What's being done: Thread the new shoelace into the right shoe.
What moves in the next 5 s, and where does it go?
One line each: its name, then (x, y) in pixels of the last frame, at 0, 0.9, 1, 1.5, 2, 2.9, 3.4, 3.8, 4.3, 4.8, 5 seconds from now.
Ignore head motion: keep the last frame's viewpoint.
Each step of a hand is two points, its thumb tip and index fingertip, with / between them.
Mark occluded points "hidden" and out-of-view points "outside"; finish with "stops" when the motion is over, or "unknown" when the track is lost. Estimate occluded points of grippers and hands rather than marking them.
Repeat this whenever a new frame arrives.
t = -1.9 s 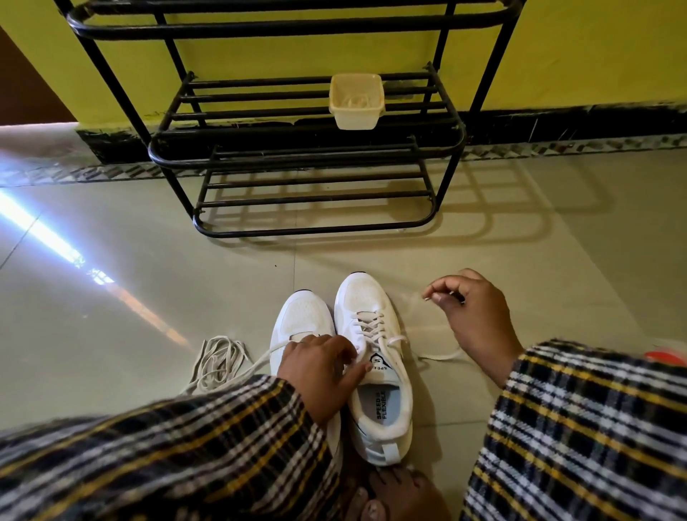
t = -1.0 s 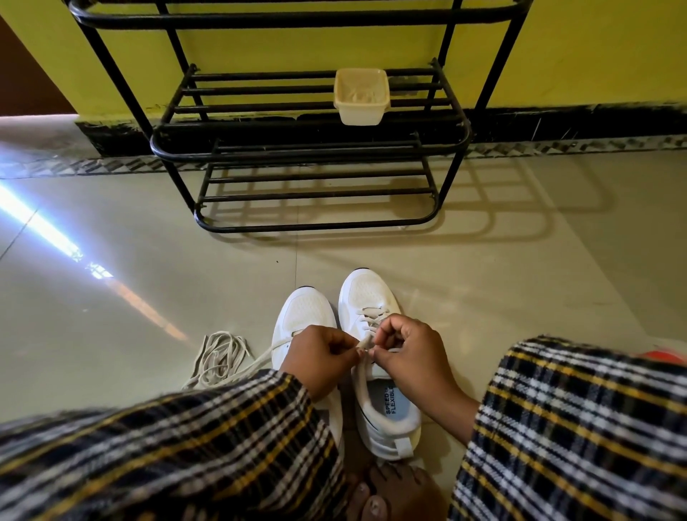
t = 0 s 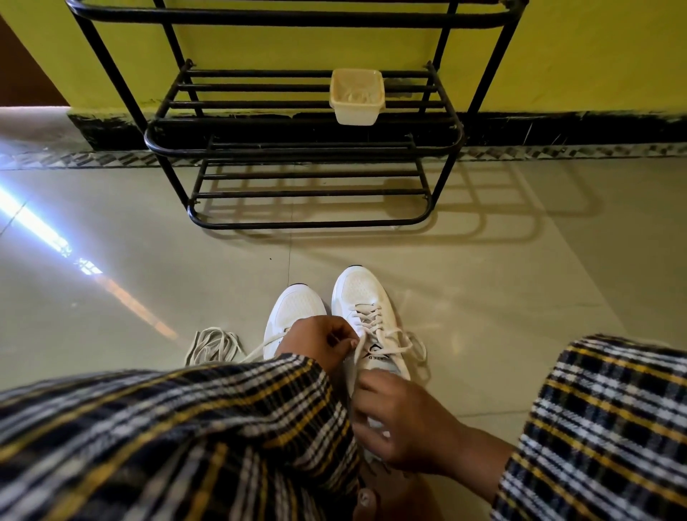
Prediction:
off-white flat shoelace: (377, 332) (372, 320) (372, 320) (351, 321) (348, 325) (347, 314) (355, 313) (360, 320) (373, 317) (373, 312) (373, 309)
left hand: (353, 337)/(358, 339) (350, 333)/(345, 334) (345, 321)/(347, 336) (231, 233)/(244, 240) (275, 340)/(243, 365) (307, 263)/(324, 267) (300, 270)/(316, 276) (282, 296)/(290, 301) (370, 320)/(372, 320) (373, 328)/(372, 323) (378, 321)/(379, 318)
right hand: (347, 418)/(359, 414) (353, 402)/(342, 388) (350, 404)/(343, 394) (350, 406)/(346, 396) (351, 406)/(348, 397) (341, 350)/(354, 330) (380, 322)/(370, 331) (409, 326)/(411, 330) (379, 326)/(385, 328) (387, 347)/(394, 348) (387, 347)/(396, 349)

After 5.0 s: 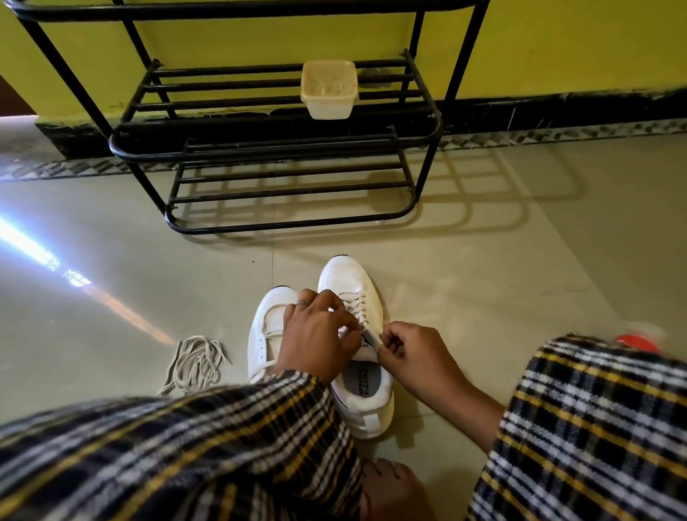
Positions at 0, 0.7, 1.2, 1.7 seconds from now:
left hand: (360, 322)/(362, 317) (361, 331)/(363, 326) (366, 333)/(361, 330) (358, 334)/(358, 331)

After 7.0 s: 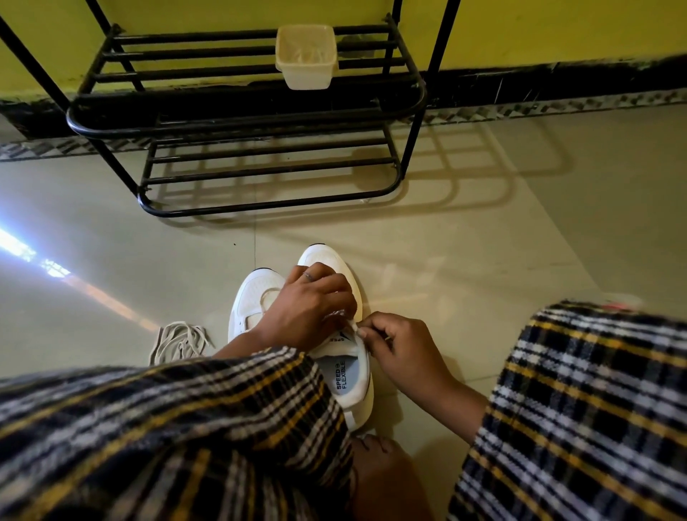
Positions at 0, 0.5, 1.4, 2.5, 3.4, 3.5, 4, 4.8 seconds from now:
white sneaker: (340, 337) (337, 338) (342, 337) (332, 334) (333, 334) (332, 334) (330, 336) (326, 338)
off-white flat shoelace: (352, 325) (347, 320) (339, 317) (334, 309) (332, 307) (331, 309) (326, 307) (319, 299)
left hand: (350, 314)/(351, 314) (347, 315)/(342, 318) (343, 344)/(318, 296) (336, 342)/(307, 291) (336, 345)/(299, 286) (337, 345)/(301, 284) (320, 328)/(313, 326) (309, 324)/(313, 331)
right hand: (364, 325)/(367, 326) (350, 312)/(345, 312) (367, 305)/(364, 305) (374, 284)/(368, 283) (408, 185)/(398, 202) (394, 200)/(381, 222) (356, 288)/(346, 281) (332, 320)/(329, 332)

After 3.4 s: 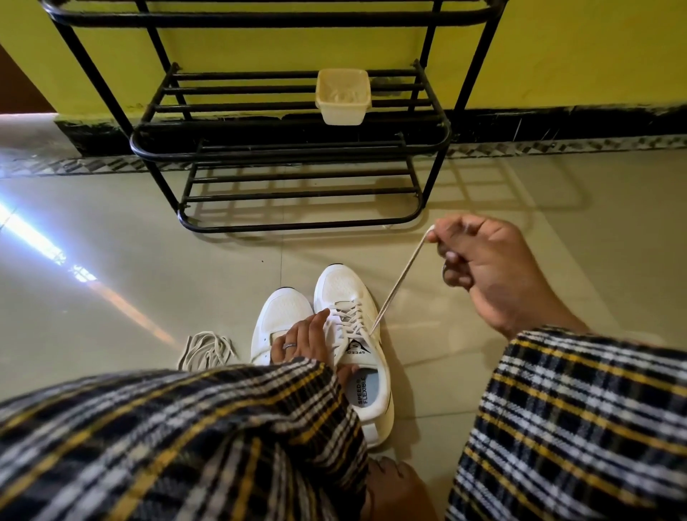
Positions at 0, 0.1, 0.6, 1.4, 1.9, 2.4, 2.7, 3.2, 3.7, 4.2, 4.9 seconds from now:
off-white flat shoelace: (362, 325) (360, 327) (351, 326) (344, 318) (345, 317) (345, 314) (345, 314) (349, 319) (351, 324) (339, 330) (343, 331)
left hand: (360, 363)/(325, 305) (361, 363)/(327, 303) (345, 346)/(337, 344) (334, 341)/(337, 348) (336, 343)/(339, 349) (330, 349)/(338, 345) (328, 352)/(337, 347) (332, 342)/(334, 343) (320, 338)/(324, 336) (213, 268)/(226, 265) (253, 286)/(269, 311)
right hand: (438, 217)/(428, 232) (424, 230)/(410, 250) (381, 309)/(371, 302) (355, 339)/(352, 350) (341, 347)/(342, 339) (341, 349)/(345, 341) (341, 349)/(346, 340) (360, 377)/(349, 383) (339, 411)/(336, 372) (334, 412)/(336, 377) (335, 403)/(342, 372)

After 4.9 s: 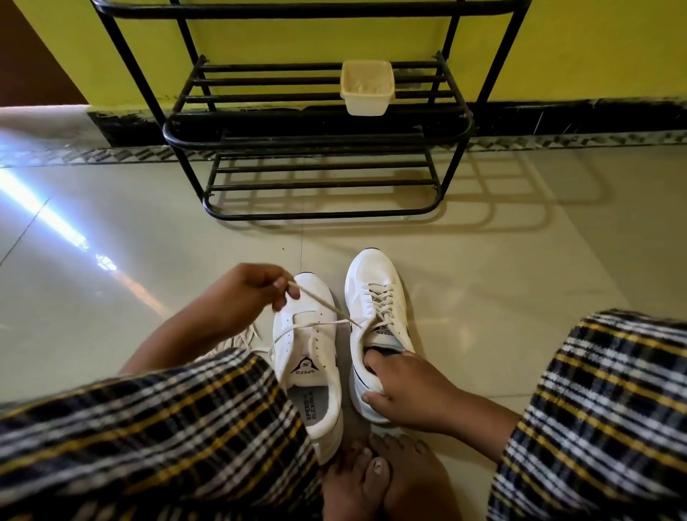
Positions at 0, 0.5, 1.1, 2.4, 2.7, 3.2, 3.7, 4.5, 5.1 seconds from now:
off-white flat shoelace: (367, 312) (361, 316) (361, 313) (378, 306) (379, 312) (381, 306) (379, 306) (376, 307) (384, 316)
left hand: (283, 266)/(298, 290) (334, 356)/(339, 346) (298, 266)/(312, 284) (378, 320)/(388, 306) (367, 318)/(375, 319) (388, 323)/(383, 316) (391, 334)/(391, 330) (389, 338)/(384, 332) (371, 357)/(341, 312)
right hand: (357, 381)/(363, 354) (355, 386)/(361, 358) (343, 363)/(358, 355) (383, 317)/(387, 325) (391, 334)/(401, 332) (394, 342)/(398, 341) (388, 341)/(396, 343) (392, 329)/(391, 324) (508, 196)/(499, 203)

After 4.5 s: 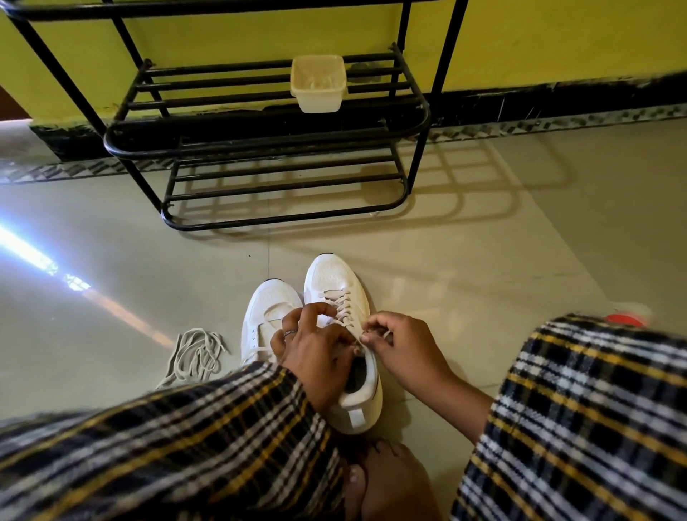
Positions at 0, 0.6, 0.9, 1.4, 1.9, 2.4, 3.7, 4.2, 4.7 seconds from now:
off-white flat shoelace: (342, 309) (343, 321) (340, 322) (347, 318) (339, 317) (336, 309) (332, 314) (339, 325) (336, 323)
left hand: (356, 341)/(352, 334) (336, 363)/(305, 318) (337, 365)/(311, 325) (334, 355)/(327, 347) (325, 355)/(301, 309) (316, 336)/(332, 298) (285, 290)/(294, 298) (247, 332)/(251, 343) (295, 336)/(320, 325)
right hand: (360, 331)/(359, 325) (457, 186)/(447, 194) (351, 339)/(357, 320) (412, 284)/(412, 269) (353, 328)/(350, 318) (328, 324)/(325, 329) (358, 295)/(347, 305) unknown

